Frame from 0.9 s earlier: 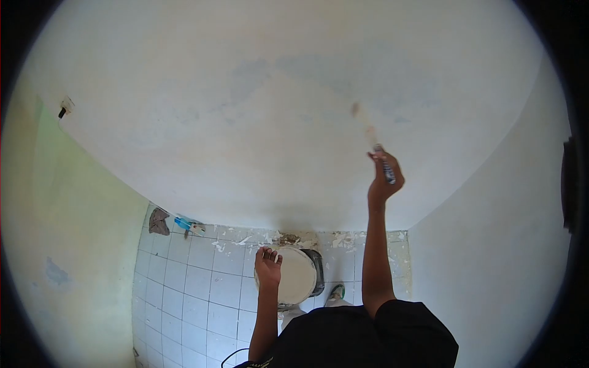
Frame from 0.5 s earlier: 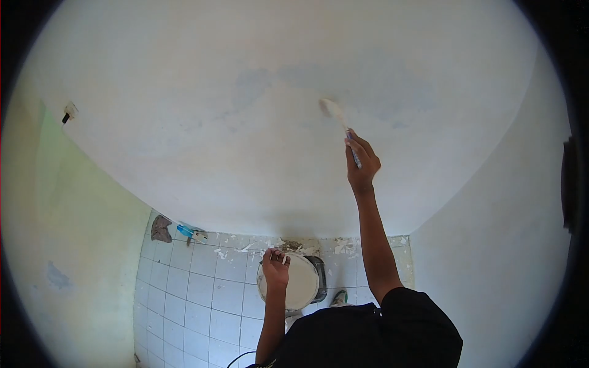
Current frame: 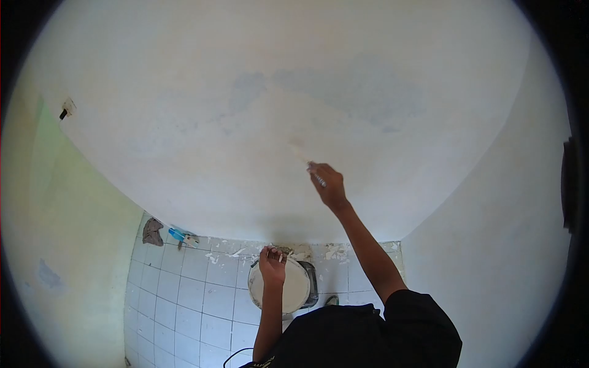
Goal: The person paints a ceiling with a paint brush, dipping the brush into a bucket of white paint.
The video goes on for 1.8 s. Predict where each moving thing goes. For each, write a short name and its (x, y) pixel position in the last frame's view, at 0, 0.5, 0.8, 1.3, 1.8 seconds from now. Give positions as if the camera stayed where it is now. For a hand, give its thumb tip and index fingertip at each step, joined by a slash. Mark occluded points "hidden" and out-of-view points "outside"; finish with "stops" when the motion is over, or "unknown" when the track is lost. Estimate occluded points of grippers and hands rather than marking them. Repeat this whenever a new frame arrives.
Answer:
paint brush: (307, 163) (360, 145) (372, 143) (312, 141) (316, 139)
left hand: (265, 247)/(268, 249) (271, 249)/(275, 250) (274, 241)/(277, 242) (261, 254)/(265, 256) (244, 247)/(248, 249)
right hand: (312, 176)/(310, 170) (363, 158)/(363, 152) (376, 154)/(376, 149) (316, 153)/(314, 148) (320, 153)/(317, 150)

